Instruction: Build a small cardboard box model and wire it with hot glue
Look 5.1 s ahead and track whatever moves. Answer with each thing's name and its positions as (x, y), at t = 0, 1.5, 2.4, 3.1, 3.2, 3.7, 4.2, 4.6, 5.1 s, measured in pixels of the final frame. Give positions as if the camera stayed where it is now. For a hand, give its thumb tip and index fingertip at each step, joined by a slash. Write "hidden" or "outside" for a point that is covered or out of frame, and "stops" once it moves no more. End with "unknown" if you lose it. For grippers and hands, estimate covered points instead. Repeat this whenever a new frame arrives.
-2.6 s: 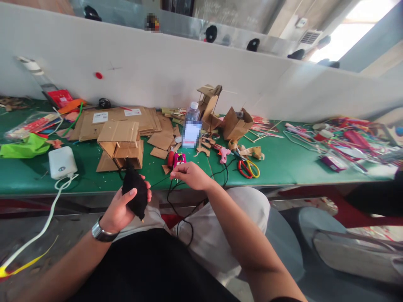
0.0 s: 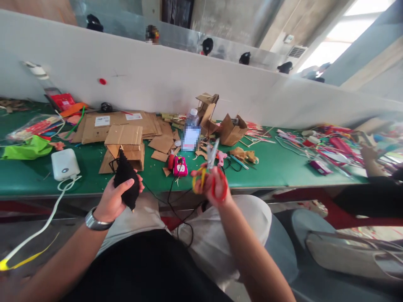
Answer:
black cord spool: (127, 180) (150, 161) (150, 161) (146, 180) (145, 181) (152, 189) (172, 186) (216, 143) (237, 146)
red and yellow scissors: (210, 173) (172, 180) (173, 181) (193, 160) (197, 157) (215, 168) stops
length of black cord: (162, 200) (201, 183) (202, 183) (185, 191) stops
left hand: (136, 179)/(135, 173) (154, 163)/(150, 158) (154, 164)/(151, 158) (152, 188)/(144, 174) (152, 189)/(143, 174) (158, 199)/(152, 188) (174, 200)/(163, 177) (179, 189)/(176, 170) (172, 195)/(175, 191)
right hand: (215, 165)/(204, 167) (161, 177)/(157, 181) (161, 177)/(158, 179) (185, 158)/(183, 155) (191, 157)/(191, 151) (214, 169)/(216, 165) (179, 181)/(180, 168) (210, 141)/(211, 141) (242, 144)/(239, 144)

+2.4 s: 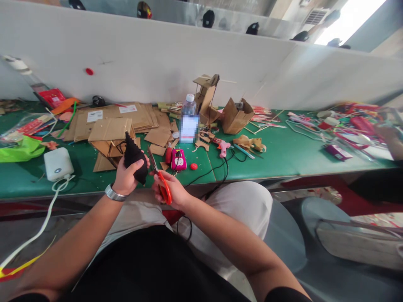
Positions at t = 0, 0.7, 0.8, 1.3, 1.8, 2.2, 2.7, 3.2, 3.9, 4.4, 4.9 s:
black cord spool: (135, 158) (131, 180) (131, 181) (138, 190) (157, 187) (209, 132) (239, 134) (244, 138) stops
red and yellow scissors: (161, 180) (184, 154) (191, 150) (215, 160) (211, 160) stops
length of black cord: (198, 179) (181, 187) (181, 187) (181, 187) (181, 187) (181, 187) (181, 187) (199, 180) (214, 179) (211, 146) (196, 154)
left hand: (145, 160)/(142, 154) (145, 186)/(137, 171) (145, 187)/(136, 171) (153, 197)/(147, 185) (170, 197)/(159, 173) (175, 186)/(171, 165) (170, 191)/(173, 187) (175, 197)/(175, 190) (184, 201)/(174, 167) (143, 192)/(144, 211) (109, 172)/(104, 187)
right hand: (152, 174)/(152, 176) (180, 152)/(178, 148) (188, 150)/(187, 143) (215, 160)/(217, 156) (175, 176)/(177, 162) (208, 130)/(210, 130) (246, 132)/(243, 132) (234, 161)/(233, 159) (247, 153)/(253, 147) (259, 100)/(265, 104) (265, 107)/(270, 110)

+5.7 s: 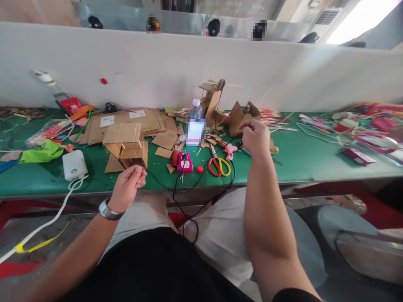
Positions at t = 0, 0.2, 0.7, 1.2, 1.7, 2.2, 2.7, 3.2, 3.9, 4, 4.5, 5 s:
length of black cord: (196, 182) (201, 183) (176, 184) (166, 180) (165, 182) (164, 180) (164, 181) (163, 186) (162, 183) (163, 182) (161, 182) (163, 184)
left hand: (143, 168)/(144, 175) (154, 170)/(157, 174) (168, 176)/(171, 176) (161, 179)/(159, 177) (163, 181)/(161, 179) (162, 183)/(164, 176) (159, 184)/(168, 175) (158, 188)/(160, 190) (155, 179)/(155, 181) (156, 179)/(155, 181) (157, 179)/(155, 182) (161, 187)/(161, 187)
right hand: (245, 131)/(239, 129) (258, 133)/(253, 131) (177, 163)/(168, 164) (166, 176)/(164, 178) (164, 181)/(165, 182) (163, 182)/(164, 183) (164, 184)/(167, 187) (166, 182)/(169, 185) (163, 187)/(164, 186) (163, 185)/(165, 184) (165, 183)/(159, 181) (162, 182)/(167, 180)

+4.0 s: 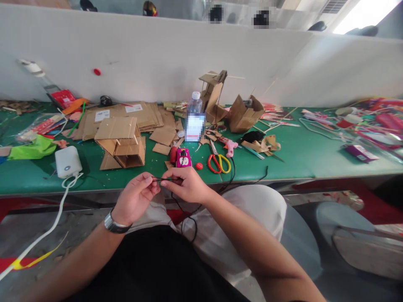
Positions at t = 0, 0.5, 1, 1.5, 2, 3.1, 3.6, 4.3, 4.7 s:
left hand: (152, 178)/(151, 179) (153, 177)/(151, 180) (158, 186)/(158, 186) (156, 183)/(156, 182) (158, 185)/(157, 182) (157, 185)/(157, 184) (156, 187)/(158, 186) (154, 184)/(155, 186) (157, 186)/(158, 184)
right hand: (160, 184)/(162, 182) (162, 181)/(156, 180) (158, 181)/(165, 179) (158, 180)/(162, 179) (158, 183)/(163, 186) (161, 185)/(167, 191) stops

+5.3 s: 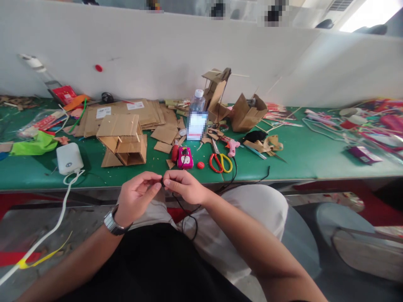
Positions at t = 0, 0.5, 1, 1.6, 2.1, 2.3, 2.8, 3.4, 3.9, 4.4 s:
left hand: (160, 184)/(160, 179) (157, 180)/(155, 180) (158, 180)/(156, 181) (151, 178)/(155, 182) (154, 178)/(155, 181) (154, 178)/(155, 179) (152, 176)/(153, 177) (158, 179)/(159, 179) stops
right hand: (162, 181)/(167, 189) (162, 182)/(168, 187) (157, 191)/(160, 179) (162, 179)/(163, 181) (159, 185)/(160, 182) (160, 182)/(160, 181) (163, 177)/(163, 177) (159, 183)/(160, 180) (162, 178)/(161, 177) (163, 179)/(161, 179)

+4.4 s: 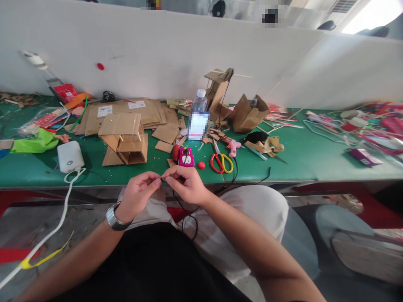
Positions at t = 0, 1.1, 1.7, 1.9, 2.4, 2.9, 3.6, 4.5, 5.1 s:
right hand: (166, 178)/(163, 179) (163, 179)/(161, 179) (163, 178)/(166, 179) (163, 181)/(167, 182) (162, 184)/(162, 177) (162, 179)/(164, 179) (161, 182)/(167, 181) (161, 180)/(160, 178) (158, 184)/(161, 178)

